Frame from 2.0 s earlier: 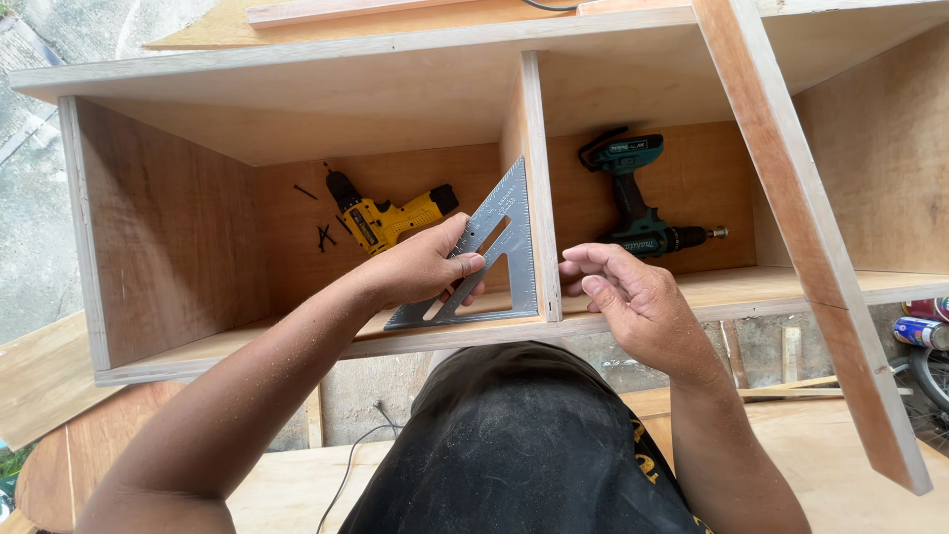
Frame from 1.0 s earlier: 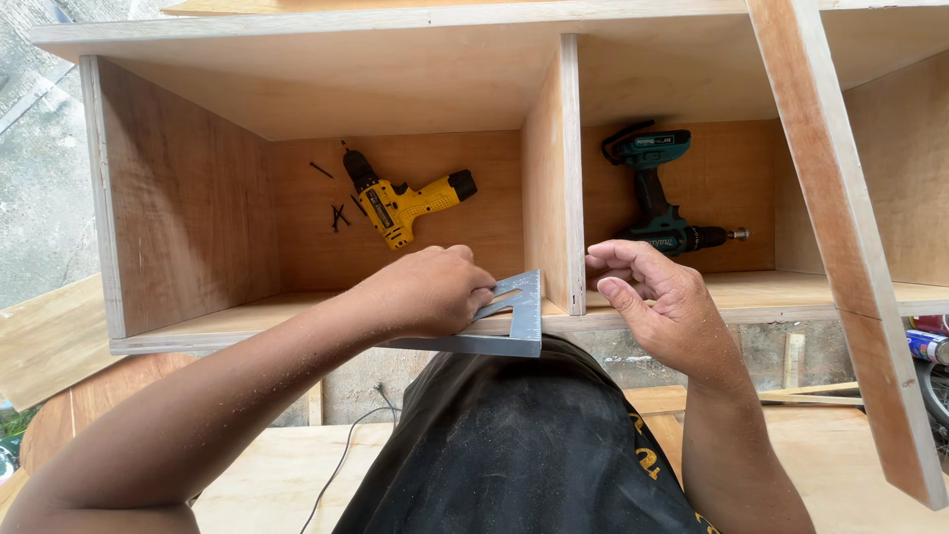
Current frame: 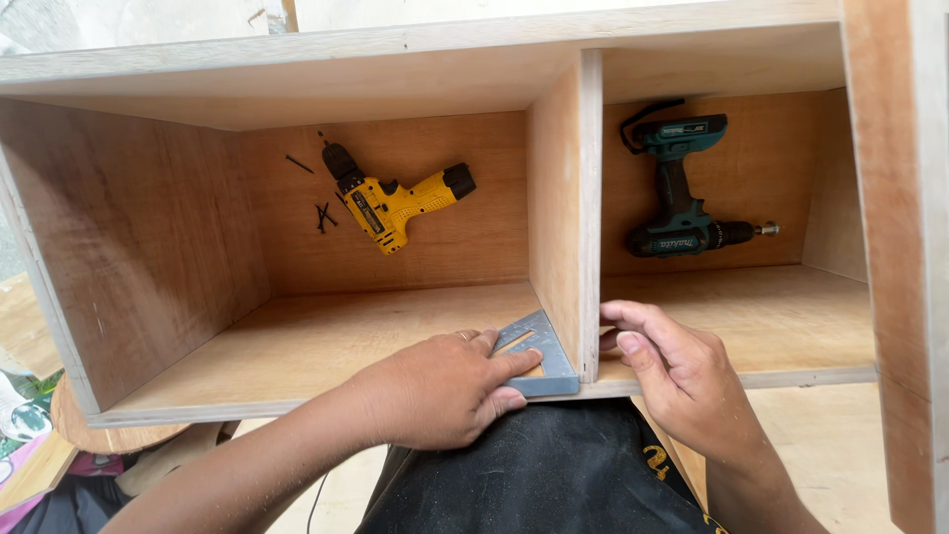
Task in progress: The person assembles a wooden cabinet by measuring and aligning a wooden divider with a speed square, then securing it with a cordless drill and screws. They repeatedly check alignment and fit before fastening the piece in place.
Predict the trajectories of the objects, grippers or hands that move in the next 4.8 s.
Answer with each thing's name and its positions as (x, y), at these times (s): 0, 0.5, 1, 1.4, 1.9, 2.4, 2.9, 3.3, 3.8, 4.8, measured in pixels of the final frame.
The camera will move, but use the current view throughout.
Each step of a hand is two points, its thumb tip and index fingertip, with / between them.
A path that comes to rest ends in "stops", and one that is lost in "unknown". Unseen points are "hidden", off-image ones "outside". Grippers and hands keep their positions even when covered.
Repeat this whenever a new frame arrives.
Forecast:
gray metal speed square: (534, 356) (530, 349) (531, 348) (532, 349) (530, 350) (531, 353) (536, 357) (540, 363) (460, 299) (492, 187)
left hand: (523, 399)/(538, 358) (521, 399)/(532, 355) (522, 399)/(533, 362) (522, 401)/(532, 365) (525, 401)/(529, 369) (526, 403)/(529, 371) (530, 406)/(538, 372) (531, 405)/(530, 375) (432, 338)/(419, 321) (465, 228)/(466, 230)
right hand: (623, 336)/(601, 312) (616, 332)/(603, 312) (614, 333)/(602, 311) (613, 333)/(600, 308) (606, 336)/(596, 315) (636, 318)/(612, 291) (645, 324)/(619, 294) (651, 328)/(620, 300) (640, 339)/(623, 304) (652, 326)/(646, 299)

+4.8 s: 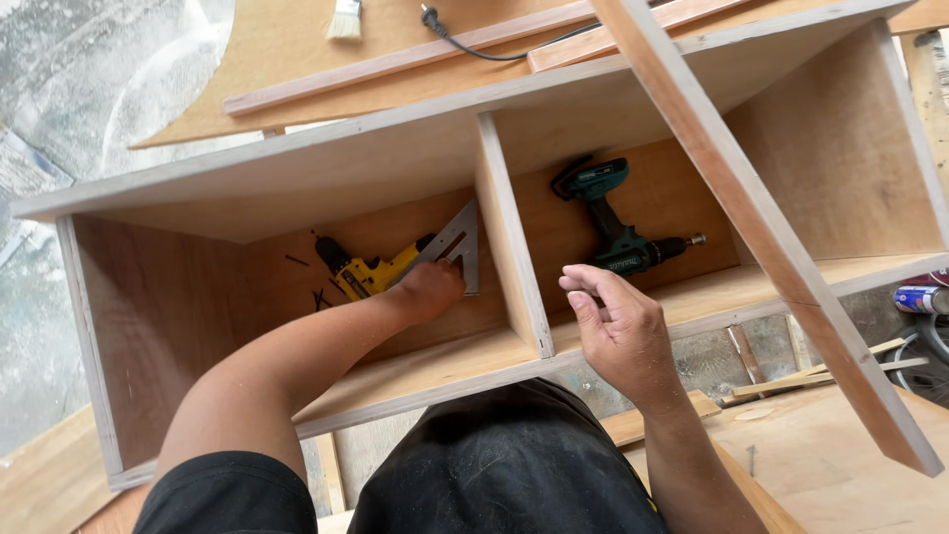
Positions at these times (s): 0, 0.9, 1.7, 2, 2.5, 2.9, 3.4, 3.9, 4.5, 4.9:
gray metal speed square: (455, 252) (408, 279) (604, 222) (577, 287) (578, 285) (576, 282) stops
left hand: (439, 291)/(440, 292) (387, 301)/(391, 283) (530, 356)/(508, 324) (561, 376)/(521, 371) (562, 373)/(519, 369) (562, 373)/(516, 371) (548, 380)/(519, 369) stops
right hand: (574, 291)/(563, 271) (579, 310)/(563, 295) (636, 231)/(614, 217) (617, 282)/(588, 266) (615, 284)/(584, 267) (613, 285)/(581, 270) (613, 284)/(583, 261) stops

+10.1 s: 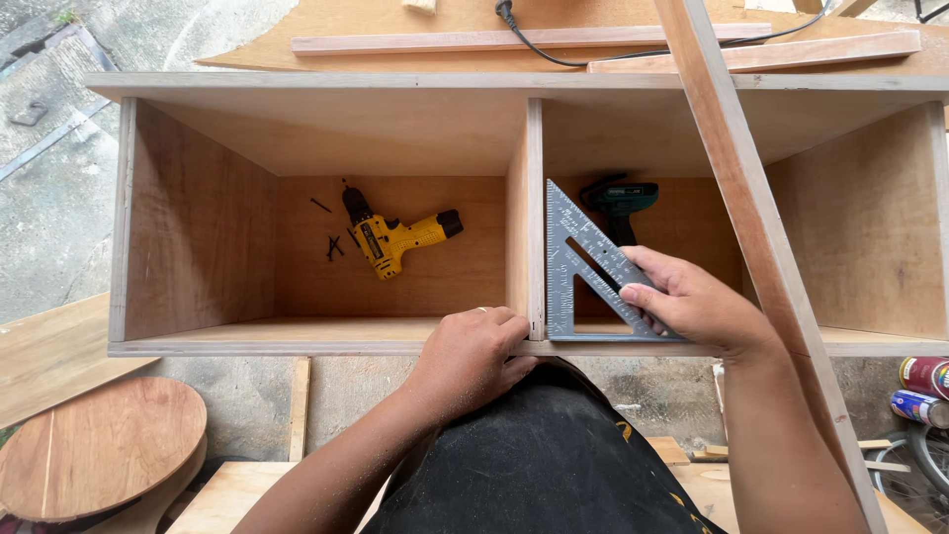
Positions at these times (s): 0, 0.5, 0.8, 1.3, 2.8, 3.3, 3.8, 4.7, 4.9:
gray metal speed square: (587, 279) (587, 278) (614, 263) (497, 301) (574, 283) (560, 284) stops
long plywood strip: (767, 245) (767, 245) (767, 245) (781, 254) (864, 328) (840, 325) (842, 316) (861, 315) (866, 317)
left hand: (527, 364)/(513, 344) (528, 364)/(515, 343) (527, 307)/(523, 311) (466, 274)/(484, 284) (566, 351)/(578, 288) (560, 336)/(565, 287) (555, 333)/(566, 294) (544, 333)/(560, 284) (545, 332)/(565, 286)
right hand: (624, 287)/(600, 253) (619, 287)/(598, 255) (648, 283)/(623, 251) (797, 297)/(821, 272) (937, 341)/(926, 311) outside outside stops

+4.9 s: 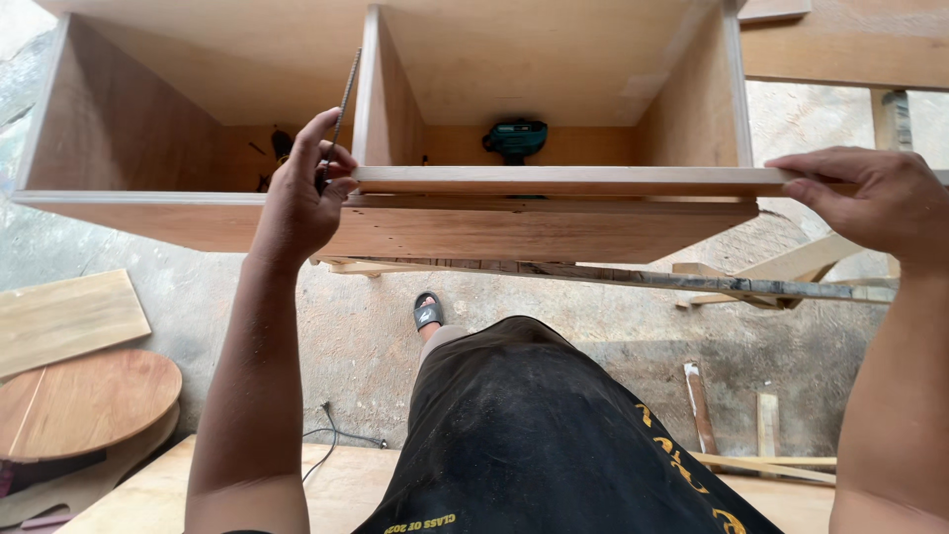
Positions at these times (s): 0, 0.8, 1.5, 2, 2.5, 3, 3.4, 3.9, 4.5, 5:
gray metal speed square: (340, 122) (319, 4) outside outside outside outside outside (318, 105) (322, 118) (233, 130)
long plywood strip: (652, 181) (653, 93) (675, 18) (654, 3) outside outside (648, 58) (641, 169) (636, 180) (632, 189)
left hand: (346, 180)/(337, 117) (333, 70)/outside (362, 36)/outside (372, 44)/outside (370, 47)/outside (369, 48)/outside (355, 54)/(317, 2) (364, 153)/(315, 99) (359, 172)/(319, 113) (277, 170)/(229, 122)
right hand: (787, 186)/(778, 161) (770, 110)/(772, 84) (760, 26)/outside (736, 27)/outside (734, 9)/outside (731, 1)/outside (755, 59)/(758, 31) (757, 184)/(762, 158) (764, 184)/(772, 158) (758, 190)/(765, 165)

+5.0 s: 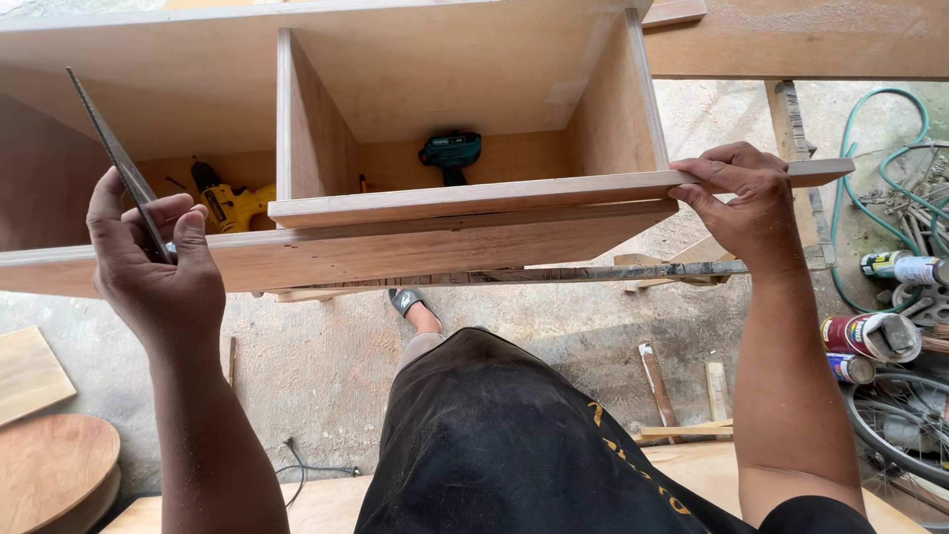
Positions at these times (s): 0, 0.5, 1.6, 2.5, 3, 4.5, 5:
gray metal speed square: (130, 178) (122, 157) (241, 171) (259, 165) (261, 165) (256, 165) (249, 172)
long plywood strip: (564, 194) (566, 187) (571, 193) (584, 192) (582, 192) (581, 190) (570, 194)
left hand: (188, 215)/(124, 170) (181, 215)/(116, 164) (268, 223)/(252, 157) (270, 218)/(267, 159) (272, 219)/(267, 164) (271, 219)/(265, 161) (264, 223)/(258, 163)

